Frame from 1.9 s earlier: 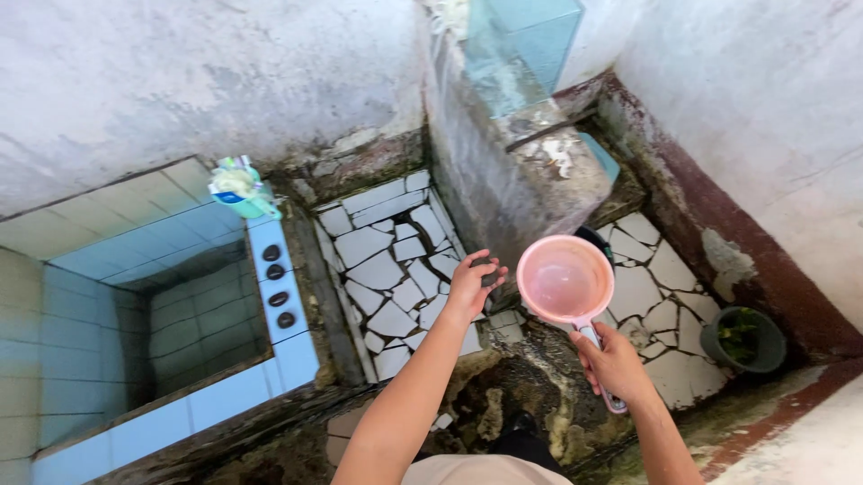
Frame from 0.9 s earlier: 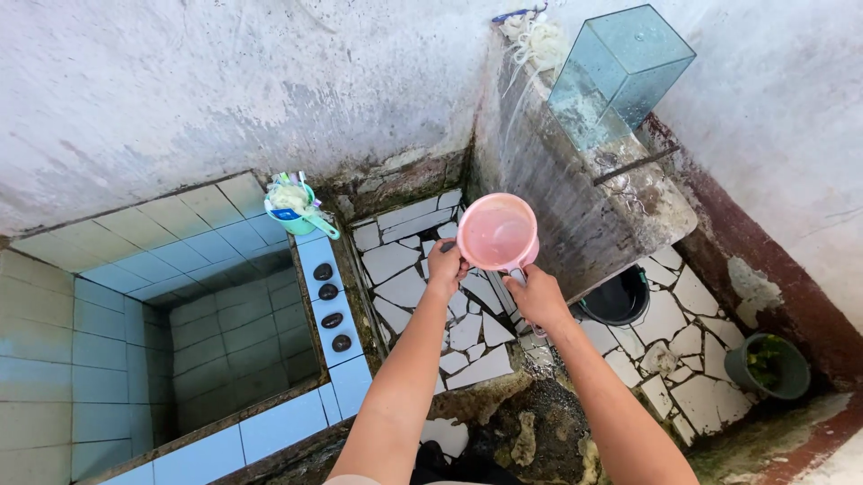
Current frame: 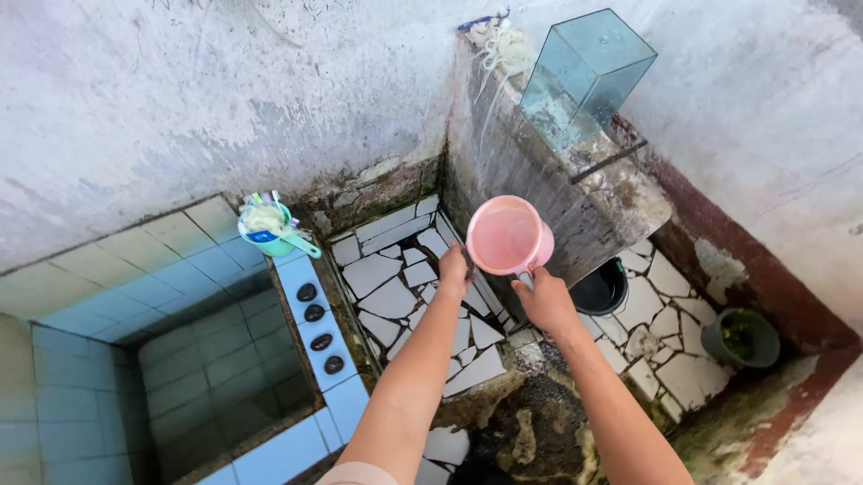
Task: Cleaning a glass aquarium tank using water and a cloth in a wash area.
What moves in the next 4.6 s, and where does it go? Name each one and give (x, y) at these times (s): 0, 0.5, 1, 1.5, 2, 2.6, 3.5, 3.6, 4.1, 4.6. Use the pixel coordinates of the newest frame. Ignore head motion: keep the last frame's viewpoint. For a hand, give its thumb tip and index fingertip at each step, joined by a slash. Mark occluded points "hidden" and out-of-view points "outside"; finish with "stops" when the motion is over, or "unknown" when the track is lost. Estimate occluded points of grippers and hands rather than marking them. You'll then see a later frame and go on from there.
pink plastic water dipper: (508, 237) (500, 233) (512, 227) (517, 226) (525, 226) stops
smooth dark stone: (468, 267) (463, 259) (464, 252) (471, 249) (474, 251) (476, 255) (481, 256) (482, 255) (488, 261) (489, 262)
left hand: (457, 241)/(468, 247) (462, 238)/(471, 238) (476, 245)/(464, 235) (470, 229)/(475, 231) (482, 239)/(476, 237) (480, 234)/(481, 239) (472, 234)/(480, 236) (478, 234)/(479, 233) (484, 237)/(487, 239) (492, 250)/(495, 241)
right hand: (515, 282)/(532, 272) (495, 279)/(515, 273) (505, 277)/(525, 273) (511, 277)/(532, 272) (518, 277)/(538, 274) stops

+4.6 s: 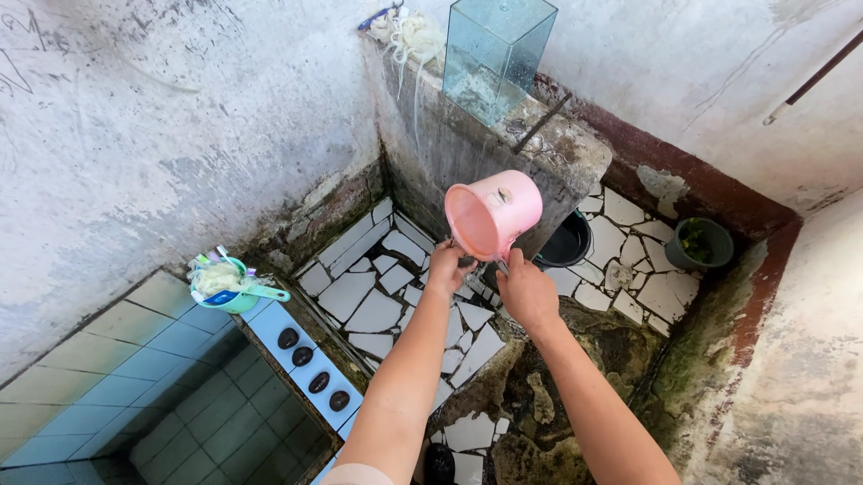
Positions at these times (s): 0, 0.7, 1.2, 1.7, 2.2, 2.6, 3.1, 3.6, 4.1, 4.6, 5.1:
pink plastic water dipper: (492, 216) (490, 211) (455, 271) (417, 327) (418, 348) (420, 360) (371, 398) (338, 477) (340, 470) outside outside
smooth dark stone: (464, 259) (452, 263) (416, 317) (371, 394) (359, 401) (376, 402) (376, 402) (376, 402) (376, 402) hidden hidden
left hand: (464, 246)/(464, 235) (441, 245)/(447, 247) (427, 308)/(418, 305) (386, 393)/(373, 387) (372, 398)/(357, 396) (353, 414)/(351, 421) (324, 460)/(325, 467) outside outside outside outside
right hand: (498, 274)/(515, 264) (498, 280)/(512, 268) (468, 327)/(479, 311) (437, 368)/(449, 361) (439, 389)/(445, 384) (442, 400)/(448, 398) (405, 433)/(414, 426) outside/(390, 473) (393, 468)/(388, 435) outside outside

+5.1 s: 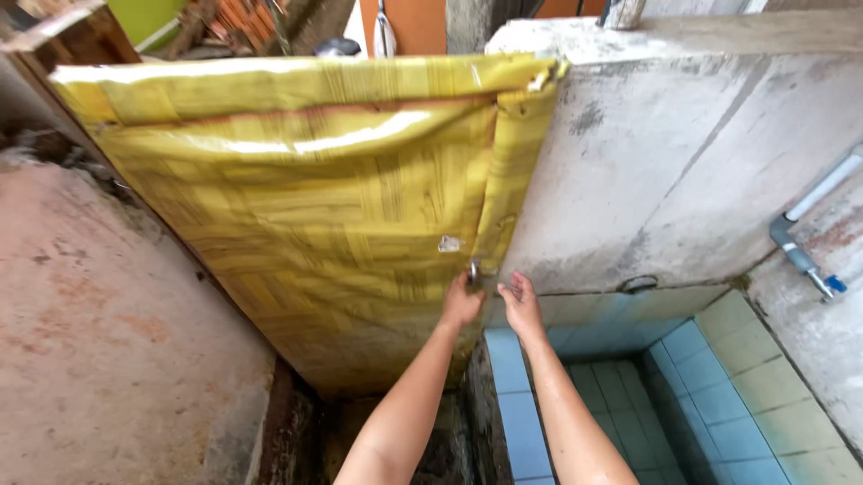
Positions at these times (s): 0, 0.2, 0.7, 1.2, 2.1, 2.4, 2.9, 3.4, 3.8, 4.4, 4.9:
yellow wood-patterned door: (330, 216) (338, 214) (362, 232) (126, 343) (126, 343) (126, 343) (126, 343) (126, 343) (126, 343) (126, 343) (340, 472)
left hand: (484, 292)/(469, 270) (484, 302)/(466, 277) (486, 424)/(471, 405) (437, 433)/(408, 407) (385, 246)/(371, 231) (378, 207)/(365, 192) (352, 142)/(341, 130) (353, 106)/(345, 95) (371, 83)/(367, 72) (449, 77)/(465, 61) (420, 210)/(445, 207)
right hand: (501, 285)/(513, 271) (498, 279)/(519, 258) (469, 362)/(482, 340) (421, 483)/(427, 432) (440, 249)/(456, 219) (406, 209)/(424, 182) (377, 145)/(397, 125) (382, 113)/(401, 96) (392, 96)/(412, 86) (451, 123)/(477, 113) (404, 222)/(407, 238)

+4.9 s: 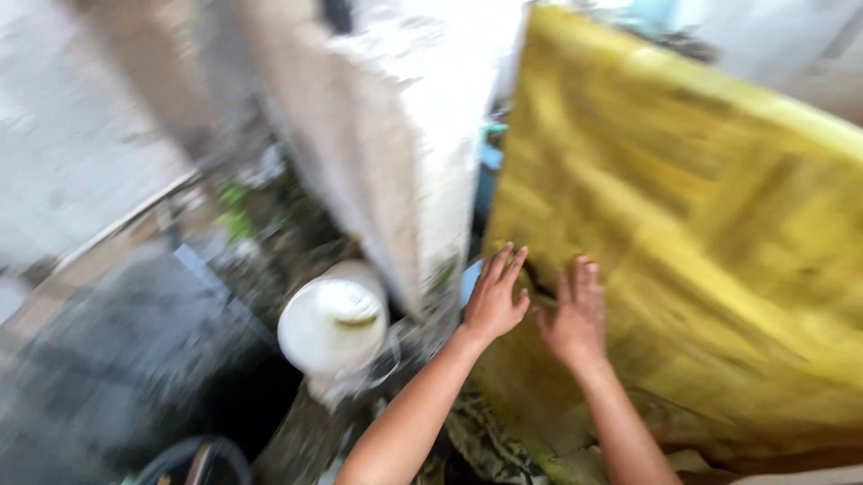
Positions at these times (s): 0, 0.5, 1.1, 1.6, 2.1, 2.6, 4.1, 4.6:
yellow wood-patterned door: (681, 256) (724, 267) (846, 257) stops
glass aquarium tank: (653, 16) (653, 16) (653, 16) (653, 16) (653, 16) (653, 16) outside outside
left hand: (524, 291)/(522, 246) (576, 252)/(597, 213) (627, 176)/(635, 147) (645, 107)/(648, 81) (645, 63)/(640, 44) (645, 11)/outside outside outside
right hand: (540, 307)/(568, 266) (574, 283)/(601, 239) (646, 183)/(673, 164) (663, 130)/(684, 116) (674, 81)/(689, 67) (662, 30)/(673, 21) outside outside

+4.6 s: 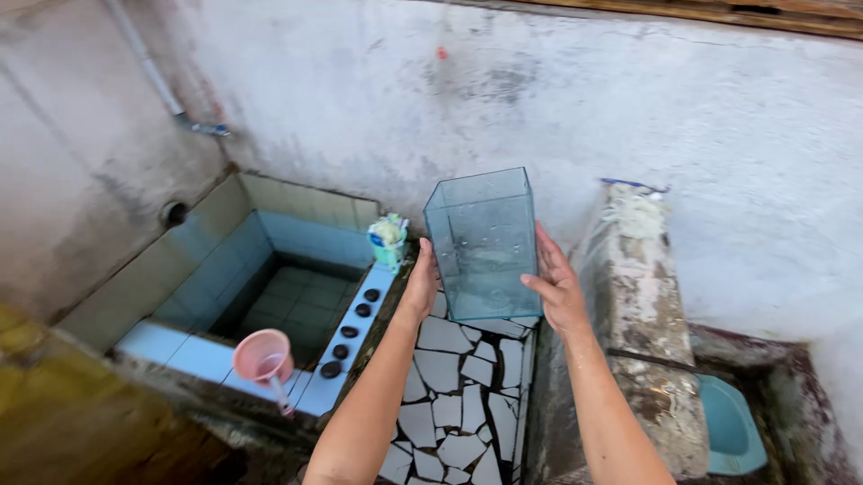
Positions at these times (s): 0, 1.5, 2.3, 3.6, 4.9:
yellow wood-patterned door: (81, 418) outside outside outside hidden
glass aquarium tank: (483, 245) (110, 340) (150, 330) (148, 360) (142, 350)
left hand: (423, 240)/(448, 239) (12, 335)/(5, 340) (42, 368)/(11, 374) (82, 450)/(76, 458) (100, 382)/(103, 369)
right hand: (523, 281)/(538, 227) (98, 330)/(88, 301) (140, 322)/(131, 294) (144, 354)/(142, 329) (193, 369)/(203, 368)

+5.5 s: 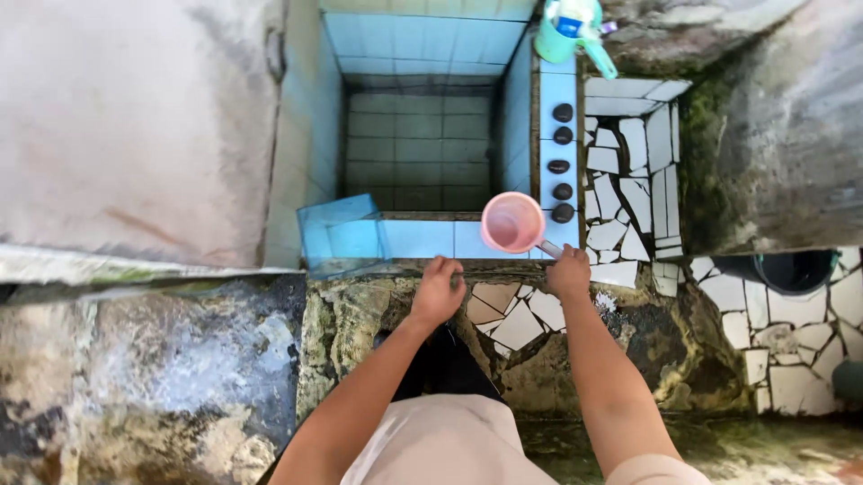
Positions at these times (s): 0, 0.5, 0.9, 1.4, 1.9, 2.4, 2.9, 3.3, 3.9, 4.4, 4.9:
pink plastic water dipper: (512, 224) (526, 238) (393, 306) (184, 326) (78, 318) (43, 318) (16, 338) (18, 355) (24, 358) (86, 325) (83, 324)
black bucket with wooden crossbar: (20, 291) (20, 291) (20, 291) (20, 291) (20, 291) outside outside outside outside outside outside
left hand: (459, 280)/(457, 269) (418, 304)/(416, 297) (345, 320)/(336, 307) (138, 352)/(145, 352) outside outside outside outside outside outside outside
right hand: (551, 265)/(566, 243) (539, 290)/(550, 285) (448, 335)/(444, 313) (227, 348)/(236, 344) (109, 333)/(120, 335) (69, 336)/(80, 335) (44, 354)/(56, 355) (46, 370)/(58, 372) (50, 373)/(61, 374) (109, 350)/(119, 350) (103, 344)/(116, 341)

